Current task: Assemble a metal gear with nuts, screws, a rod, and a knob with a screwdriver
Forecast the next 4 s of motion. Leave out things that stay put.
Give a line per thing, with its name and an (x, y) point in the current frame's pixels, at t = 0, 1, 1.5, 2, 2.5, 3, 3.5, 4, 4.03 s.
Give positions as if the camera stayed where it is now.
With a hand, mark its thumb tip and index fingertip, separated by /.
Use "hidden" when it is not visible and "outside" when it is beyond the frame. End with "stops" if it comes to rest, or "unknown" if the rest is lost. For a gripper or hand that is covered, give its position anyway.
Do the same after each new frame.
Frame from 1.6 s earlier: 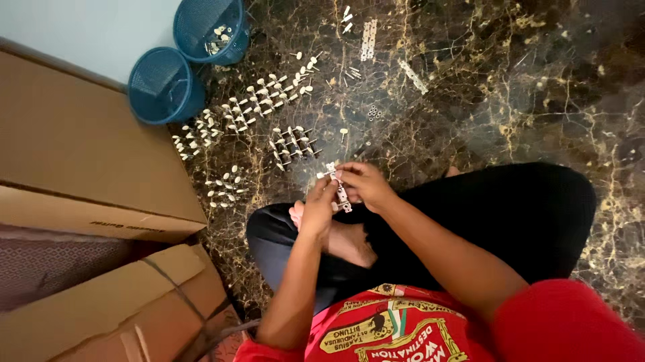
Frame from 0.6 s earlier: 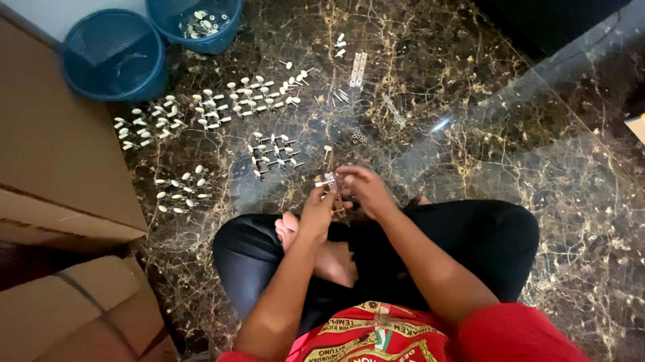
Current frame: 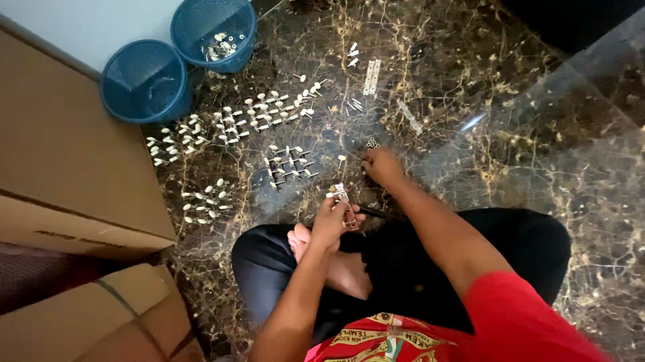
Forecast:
left hand: (346, 204)/(346, 198) (346, 202)/(347, 199) (347, 201)/(348, 200) (339, 202)/(333, 194) (341, 204)/(341, 194) (346, 204)/(343, 195) (348, 205)/(345, 199) stops
right hand: (365, 159)/(369, 162) (362, 155)/(362, 151) (353, 199)/(352, 192) (349, 202)/(346, 198) (347, 201)/(345, 199) (347, 199)/(348, 198) (351, 199)/(352, 196) (368, 189)/(369, 186) (367, 194)/(368, 189)

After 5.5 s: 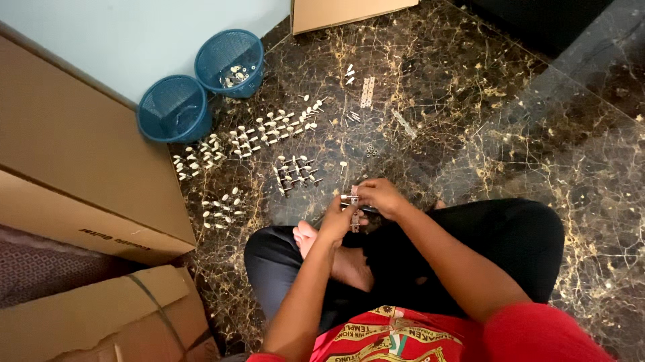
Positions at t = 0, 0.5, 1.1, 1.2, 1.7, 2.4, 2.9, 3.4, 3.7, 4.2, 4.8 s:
black-handled screwdriver: (369, 209) (369, 209) (367, 216) (368, 213) (379, 197) (361, 206) (360, 208) (352, 211) (349, 207) hidden hidden
left hand: (357, 203)/(355, 199) (354, 204)/(354, 201) (353, 203)/(351, 199) (352, 203)/(350, 199) (347, 202)/(347, 198) stops
right hand: (354, 191)/(353, 191) (355, 185)/(355, 187) (375, 212)/(374, 210) (376, 211)/(377, 210) (379, 200)/(381, 190) (365, 207)/(363, 197) (363, 212)/(364, 201) (356, 218)/(359, 207) (349, 216)/(362, 206) (347, 217)/(351, 201) (347, 215)/(339, 194)

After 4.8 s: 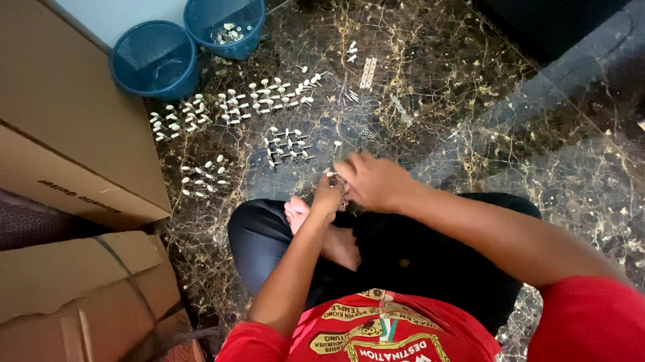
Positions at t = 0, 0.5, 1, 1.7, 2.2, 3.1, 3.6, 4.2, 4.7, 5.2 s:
black-handled screwdriver: hidden hidden hidden hidden hidden hidden (349, 184) (362, 167) (358, 175) (355, 176)
left hand: (338, 181)/(337, 177) (340, 184)/(337, 178) (339, 180)/(339, 177) (335, 178)/(336, 177) (333, 177)/(333, 178) (334, 179)/(331, 177) (335, 187)/(324, 182) (339, 179)/(337, 175) stops
right hand: (347, 190)/(340, 168) (342, 177)/(341, 167) (345, 175)/(340, 164) (333, 175)/(339, 159) (338, 178)/(346, 166) (335, 177)/(342, 161) (354, 196)/(364, 192) (371, 171)/(370, 164) (366, 180)/(367, 174) (364, 182)/(364, 175)

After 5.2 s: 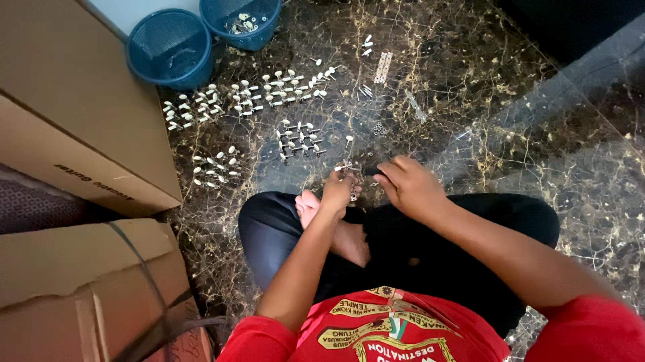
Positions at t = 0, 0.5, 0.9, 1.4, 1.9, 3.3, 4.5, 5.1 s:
metal tuner plate assembly with white knobs: (351, 180) (348, 178) (345, 174) (345, 173) (331, 161) (204, 207) (248, 149) (249, 151)
black-handled screwdriver: (370, 171) (358, 178) (359, 181) (366, 179) (359, 137) (364, 136) (366, 130) (352, 171)
left hand: (348, 174)/(347, 170) (346, 178)/(342, 173) (346, 174)/(340, 164) (348, 175)/(345, 165) (338, 167)/(333, 157) (209, 210)/(201, 207) (250, 157)/(245, 156) (249, 157)/(246, 164)
right hand: (378, 177)/(379, 170) (371, 190)/(371, 183) (368, 193)/(376, 192) (368, 182)/(373, 185) (368, 151)/(373, 147) (364, 143)/(370, 147) (367, 137)/(371, 136) (362, 181)/(363, 175)

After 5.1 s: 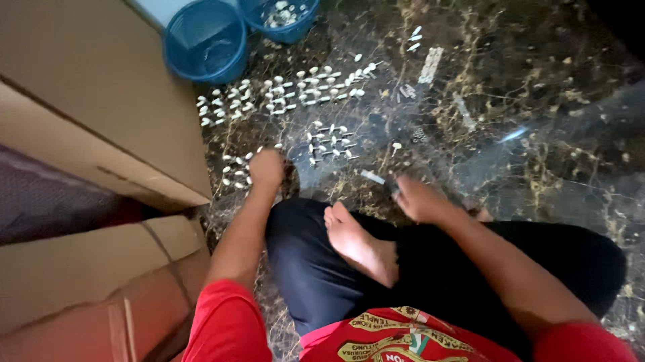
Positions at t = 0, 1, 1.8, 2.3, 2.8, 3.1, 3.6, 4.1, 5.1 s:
black-handled screwdriver: (385, 183) hidden (370, 163) stops
perforated metal plate: (464, 112) (464, 112) (473, 120) (423, 166) (381, 148) (375, 138) (381, 137) (379, 133) (397, 147)
white knob with metal shaft: hidden hidden hidden hidden hidden hidden (357, 91) (363, 97) (412, 148)
left hand: (277, 158)/(274, 165) (407, 178)/(398, 175) (397, 163)/(397, 164) (417, 170)/(419, 165) (380, 159)/(389, 160) (377, 151)/(371, 140) (382, 143)/(395, 148) (382, 137)/(394, 147) (396, 154)/(405, 166)
right hand: (395, 196)/(396, 188) (439, 135)/(448, 137) (477, 121)/(478, 113) (424, 149)/(425, 129) (434, 132)/(434, 134) (408, 112)/(408, 113) (358, 94)/(357, 88) (360, 99)/(366, 98) (404, 152)/(405, 147)

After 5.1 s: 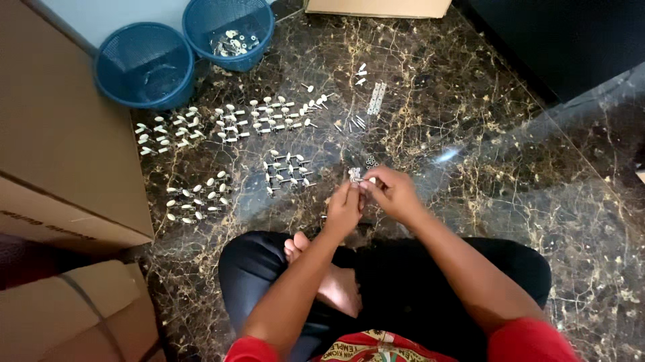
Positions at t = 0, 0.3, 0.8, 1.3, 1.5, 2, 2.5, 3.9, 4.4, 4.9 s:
perforated metal plate: (355, 178) (355, 179) (362, 179) (360, 185) (360, 184) (365, 193) (365, 193) (307, 178) (303, 181) (308, 181)
white knob with metal shaft: (370, 180) (368, 180) (372, 178) hidden hidden hidden (368, 190) (306, 155) (301, 157) (309, 157)
left hand: (354, 184)/(363, 196) (355, 184)/(364, 198) (361, 188)/(368, 197) (358, 194)/(366, 201) (362, 196)/(364, 199) (365, 205)/(369, 208) (365, 205)/(375, 220) (301, 167)/(313, 168) (295, 169)/(308, 169) (303, 168)/(315, 170)
right hand: (363, 183)/(363, 179) (360, 183)/(361, 179) (366, 181)/(363, 164) (365, 186)/(361, 170) (365, 184)/(361, 163) (363, 194)/(359, 173) (362, 200)/(349, 176) (365, 189)/(362, 185) (370, 192)/(371, 197) (369, 170)/(369, 169)

